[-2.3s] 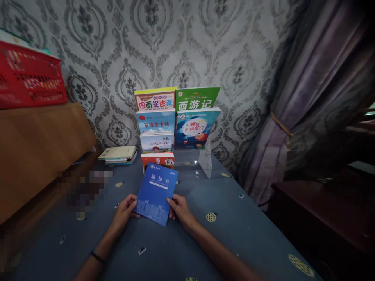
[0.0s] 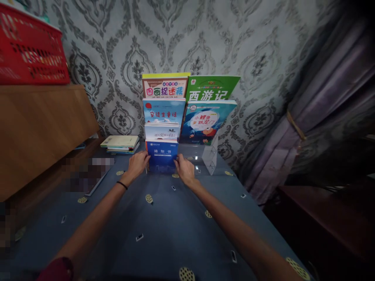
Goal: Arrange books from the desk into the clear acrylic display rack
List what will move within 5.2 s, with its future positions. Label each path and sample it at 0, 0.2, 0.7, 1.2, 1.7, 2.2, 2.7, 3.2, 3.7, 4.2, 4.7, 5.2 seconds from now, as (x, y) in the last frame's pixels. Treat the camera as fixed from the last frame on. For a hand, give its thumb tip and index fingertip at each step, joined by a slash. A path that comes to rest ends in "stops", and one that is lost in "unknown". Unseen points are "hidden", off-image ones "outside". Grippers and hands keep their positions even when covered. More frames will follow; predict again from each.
dark blue fantasy paperback with gold title: (91, 176) (91, 176) (91, 176) (91, 176) (91, 176) (91, 176) (88, 175) (85, 170) (133, 200) (160, 216) (160, 217) (159, 220)
left hand: (149, 156)/(149, 158) (149, 155)/(148, 158) (149, 154)/(148, 158) (149, 154)/(147, 156) (149, 155)/(147, 155) (148, 157)/(146, 156) (103, 176)/(93, 171) (87, 174)/(88, 173) (123, 219)/(132, 211) (146, 220)/(154, 204) (152, 219)/(154, 201) (153, 205)/(152, 191)
right hand: (175, 161)/(175, 158) (175, 162)/(176, 160) (175, 162)/(176, 164) (176, 163)/(176, 165) (176, 164)/(176, 165) (176, 165)/(176, 166) (180, 181)/(177, 177) (173, 191)/(169, 190) (174, 188)/(169, 187) (136, 217)/(137, 198) (164, 211)/(166, 196) (164, 212)/(165, 195)

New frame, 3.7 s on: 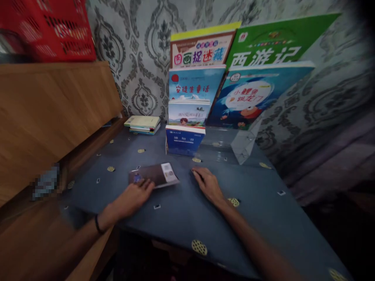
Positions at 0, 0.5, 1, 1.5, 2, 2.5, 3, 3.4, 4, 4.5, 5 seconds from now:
dark blue fantasy paperback with gold title: (154, 176) (179, 194) (178, 196) (177, 198) (177, 198) (177, 198) (177, 198) (176, 193) (175, 187) (181, 194) (176, 188)
left hand: (144, 191)/(152, 186) (164, 195)/(172, 183) (170, 195)/(172, 181) (171, 184)/(172, 171) (183, 205)/(185, 186) (184, 223)/(188, 196) (182, 223)/(188, 204) (182, 209)/(182, 205) (161, 162)/(159, 172) (160, 176)/(157, 175) (155, 177)/(160, 171)
right hand: (195, 172)/(189, 170) (156, 191)/(157, 175) (182, 191)/(185, 178) (183, 192)/(185, 177) (185, 194)/(186, 180) (191, 223)/(188, 201) (195, 225)/(189, 204) (204, 209)/(194, 197) (186, 178)/(184, 170) (172, 175)/(173, 173) (160, 181)/(156, 172)

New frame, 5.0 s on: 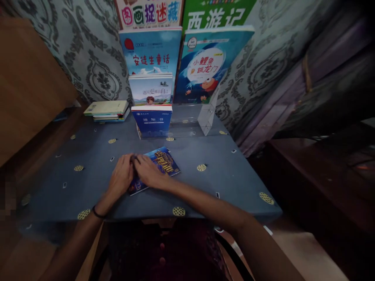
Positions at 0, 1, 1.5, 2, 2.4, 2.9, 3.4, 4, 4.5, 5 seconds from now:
dark blue fantasy paperback with gold title: (152, 169) (150, 174) (150, 178) (151, 171) (153, 166) (174, 149) (228, 125) (196, 100) (183, 99) (186, 103)
left hand: (131, 165)/(135, 158) (146, 161)/(142, 158) (154, 155)/(147, 161) unknown
right hand: (138, 167)/(132, 159) (165, 162)/(162, 154) (166, 159)/(170, 144) (164, 161)/(162, 160) (166, 167)/(160, 159) (188, 154)/(182, 148) (232, 138)/(229, 131) (207, 109)/(202, 99) (193, 106)/(188, 96) (199, 108)/(193, 100)

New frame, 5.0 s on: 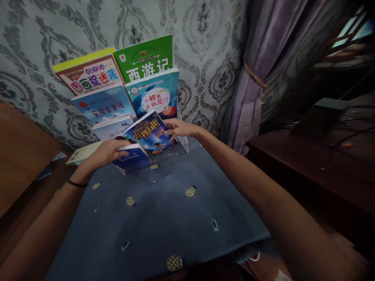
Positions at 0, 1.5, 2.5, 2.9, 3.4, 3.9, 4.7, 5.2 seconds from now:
blue notice booklet with white lettering: (133, 159) (131, 159) (124, 156) (125, 156) (123, 155) (123, 155) (124, 155) (123, 158)
dark blue fantasy paperback with gold title: (150, 134) (144, 142) hidden hidden hidden hidden hidden hidden
left hand: (129, 152)/(132, 150) (128, 150)/(130, 149) (117, 160)/(109, 151) (116, 160)/(109, 151) (112, 158)/(111, 151) (112, 157)/(114, 152) (109, 154)/(114, 155) (108, 155)/(112, 156)
right hand: (163, 136)/(157, 130) (150, 149)/(150, 146) (150, 155)/(144, 153) (150, 158)/(144, 155) (142, 158)/(143, 152) (143, 154)/(146, 152) stops

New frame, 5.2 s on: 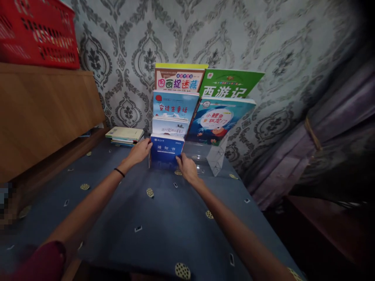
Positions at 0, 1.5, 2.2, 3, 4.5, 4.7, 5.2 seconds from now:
left hand: (151, 143)/(152, 146) (152, 144)/(152, 149) (152, 144)/(152, 148) (152, 146)/(152, 149) (151, 155)/(153, 147) stops
right hand: (177, 157)/(179, 157) (181, 167)/(176, 163) stops

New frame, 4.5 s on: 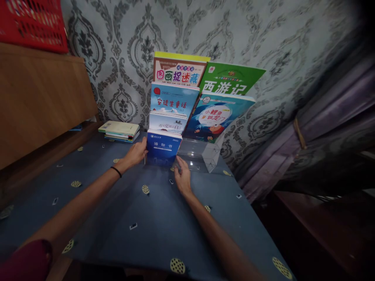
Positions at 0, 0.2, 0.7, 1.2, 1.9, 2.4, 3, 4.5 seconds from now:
left hand: (147, 151)/(149, 143) (147, 151)/(149, 143) (147, 151)/(149, 143) (147, 150)/(148, 139) (148, 150)/(147, 138) (149, 149)/(147, 137) (148, 150)/(147, 138) (154, 146)/(163, 139)
right hand: (176, 166)/(174, 155) (176, 166)/(175, 156) (176, 167)/(174, 155) (175, 165)/(172, 157) (177, 163)/(174, 156) (175, 155)/(179, 140) (176, 153)/(176, 134) (175, 151)/(171, 133)

